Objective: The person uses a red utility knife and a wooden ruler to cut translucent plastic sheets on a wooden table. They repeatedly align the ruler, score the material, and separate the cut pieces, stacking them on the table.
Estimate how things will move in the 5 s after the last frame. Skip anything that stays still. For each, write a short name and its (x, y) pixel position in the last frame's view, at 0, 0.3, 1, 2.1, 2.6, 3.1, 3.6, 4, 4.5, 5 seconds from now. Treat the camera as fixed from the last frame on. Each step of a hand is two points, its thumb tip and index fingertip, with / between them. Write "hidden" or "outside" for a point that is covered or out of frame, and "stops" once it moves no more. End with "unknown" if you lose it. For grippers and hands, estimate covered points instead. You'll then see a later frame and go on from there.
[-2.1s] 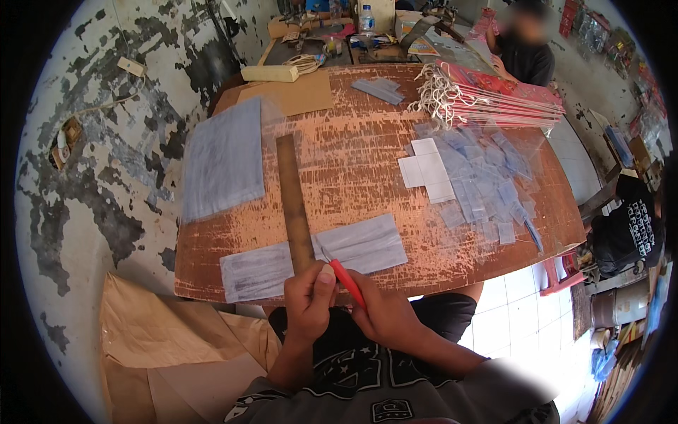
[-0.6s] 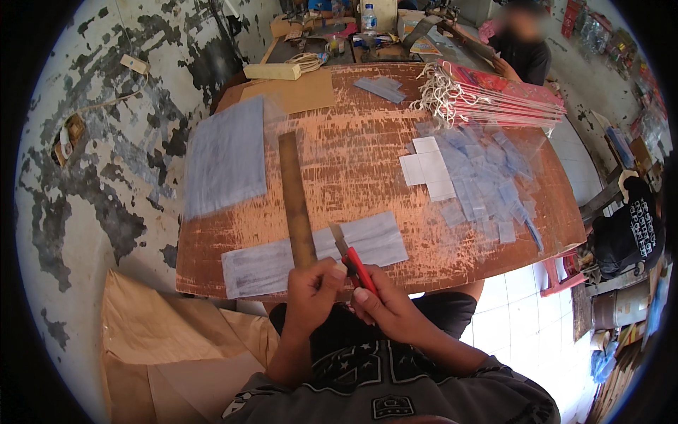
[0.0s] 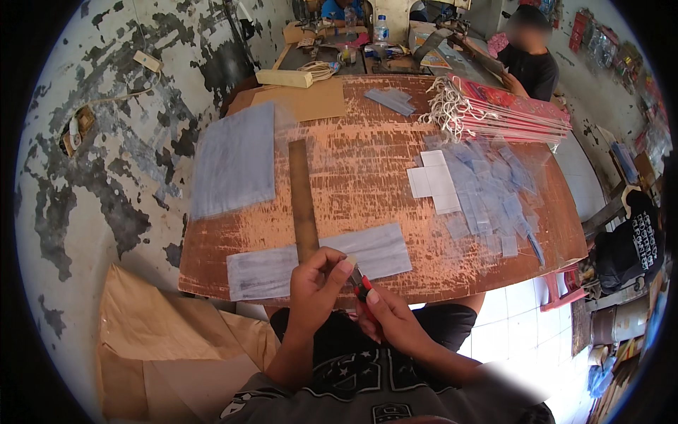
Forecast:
red utility knife: (363, 288) (364, 293) (364, 288) (361, 293) (391, 277) (392, 264) (383, 264) (375, 267) (373, 268) (370, 274)
left hand: (347, 262)/(347, 266) (350, 271)/(348, 278) (350, 269)/(350, 278) (335, 267)/(329, 272) (291, 255)/(289, 265) (368, 280)/(373, 297) (372, 276)/(382, 300) (364, 270)/(380, 292) (373, 280)/(371, 280) (365, 277)/(372, 283)
right hand: (369, 291)/(358, 311) (367, 293)/(358, 323) (361, 292)/(351, 310) (356, 310)/(350, 300) (393, 278)/(379, 299) (397, 263)/(380, 284) (385, 269)/(372, 262) (374, 281)/(370, 254) (364, 297)/(378, 248) (358, 304)/(378, 248)

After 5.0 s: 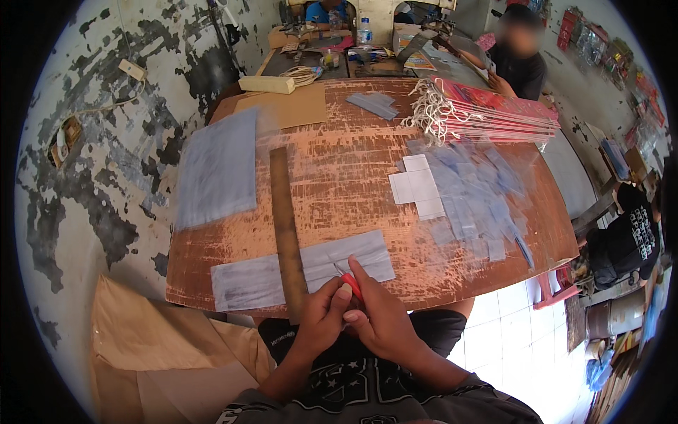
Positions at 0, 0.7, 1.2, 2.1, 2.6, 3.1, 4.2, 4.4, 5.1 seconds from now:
red utility knife: (351, 284) (349, 280) (337, 281) (339, 279) (332, 281) (334, 281) (341, 287) (353, 280) (472, 208)
left hand: (346, 287)/(355, 292) (347, 287)/(348, 291) (322, 277)/(328, 287) (332, 279)/(328, 280) (317, 275)/(331, 279) (319, 277)/(327, 283) (324, 282)/(334, 289) (334, 287)/(339, 291) (355, 297)/(354, 282)
right hand: (339, 315)/(358, 257) (336, 312)/(355, 255) (337, 309)/(341, 266) (341, 314)/(346, 267) (346, 312)/(343, 264) (344, 312)/(344, 264) (338, 315)/(339, 269) (351, 303)/(354, 263) (469, 220)/(481, 212)

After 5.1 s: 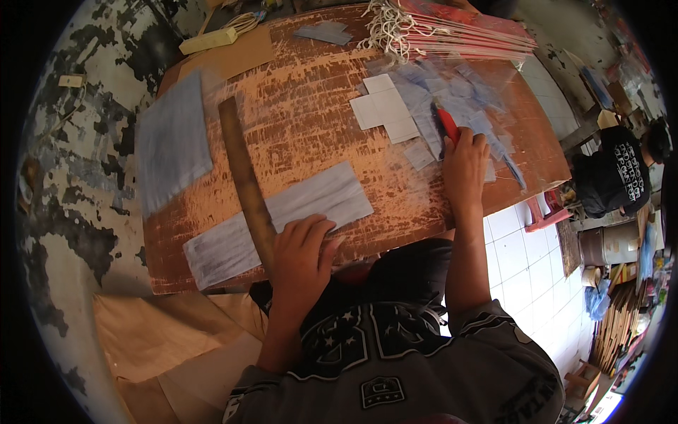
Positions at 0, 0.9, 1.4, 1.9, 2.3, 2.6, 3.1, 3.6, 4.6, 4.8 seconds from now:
red utility knife: (449, 126) (454, 140) stops
white T-shaped paper template: (383, 108) (379, 109) (379, 92) (317, 191) (312, 200) (311, 200) (312, 202) (312, 201) (315, 200) (317, 199)
left hand: (334, 242)/(329, 225) (349, 258)/(342, 237) (348, 257)/(343, 237) (291, 236)/(281, 221) (293, 234)/(279, 213) (297, 234)/(281, 213) (296, 232)/(280, 213) (290, 232)/(277, 215) (280, 230)/(271, 216) (291, 225)/(281, 204)
right hand: (448, 140)/(460, 131) (395, 133)/(418, 111) (413, 101)/(417, 94) (348, 158)/(345, 157) (339, 160)/(336, 159) (338, 163)/(335, 160) (346, 164)/(345, 158) (359, 175)/(363, 164) (348, 196)/(345, 178) (348, 197)/(345, 178)

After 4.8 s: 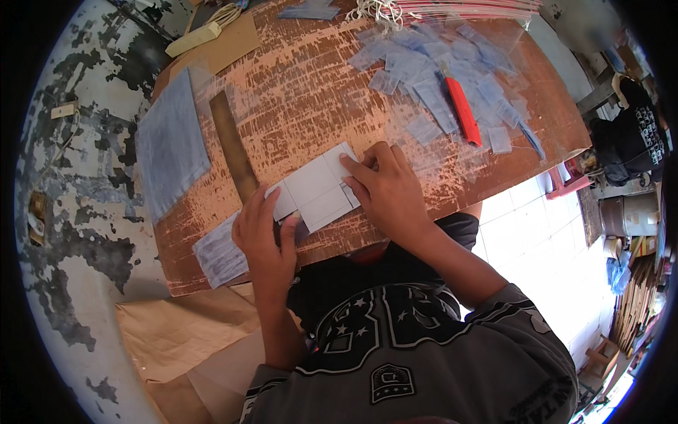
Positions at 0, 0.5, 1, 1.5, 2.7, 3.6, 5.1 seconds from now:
white T-shaped paper template: (316, 187) (321, 181) (328, 178) (318, 197) (322, 196) (320, 195) (315, 192)
left hand: (293, 216)/(282, 195) (324, 216)/(319, 195) (317, 198)/(318, 182) (332, 153)/(341, 145) (345, 153)/(350, 145) (343, 152)/(345, 143) (336, 151)/(337, 141)
right hand: (351, 180)/(346, 160) (349, 194)/(347, 166) (350, 202)/(351, 172) (350, 202)/(350, 172) (356, 200)/(356, 173) (357, 201)/(358, 175) (351, 201)/(356, 174)

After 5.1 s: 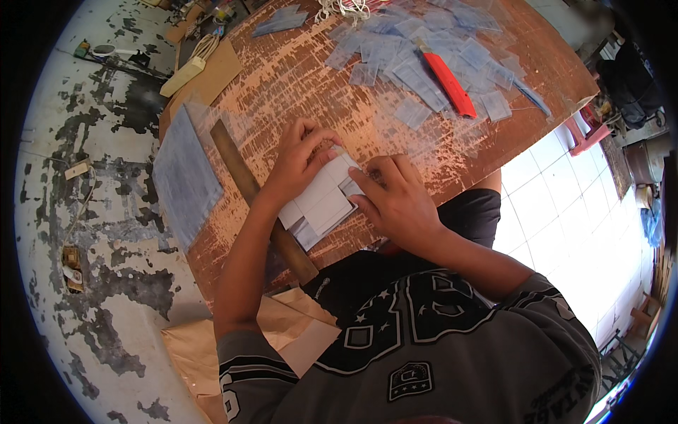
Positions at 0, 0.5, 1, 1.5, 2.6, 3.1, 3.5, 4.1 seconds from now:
white T-shaped paper template: (321, 197) (322, 198) (321, 198) (323, 198) (322, 189) (326, 182) stops
left hand: (335, 153)/(334, 144) (334, 152)/(334, 143) (334, 153)/(333, 144) (335, 153)/(335, 142) (353, 147)/(353, 136) (357, 142)/(356, 134) stops
right hand: (356, 200)/(355, 173) (356, 199)/(354, 173) (355, 201)/(356, 174) (355, 201)/(356, 173) (331, 219)/(297, 209) (322, 213)/(292, 200) (317, 213)/(289, 199) (311, 224)/(288, 202)

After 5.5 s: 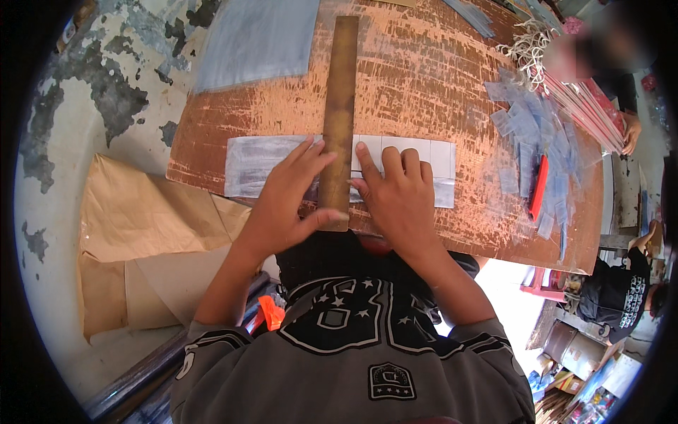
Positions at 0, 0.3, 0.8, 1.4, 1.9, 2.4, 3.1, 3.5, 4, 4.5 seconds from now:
white T-shaped paper template: (404, 154) (404, 152) (405, 151) (405, 151) (406, 150) (405, 149) (402, 151) (404, 151) (463, 142) (467, 149)
left hand: (341, 216)/(330, 152) (341, 240)/(331, 172) (338, 230)/(331, 173) (337, 220)/(333, 162) (339, 214)/(334, 156) (338, 213)/(335, 157) (333, 197)/(332, 157) (327, 187)/(332, 155) (329, 182)/(331, 157) (341, 175)/(332, 161)

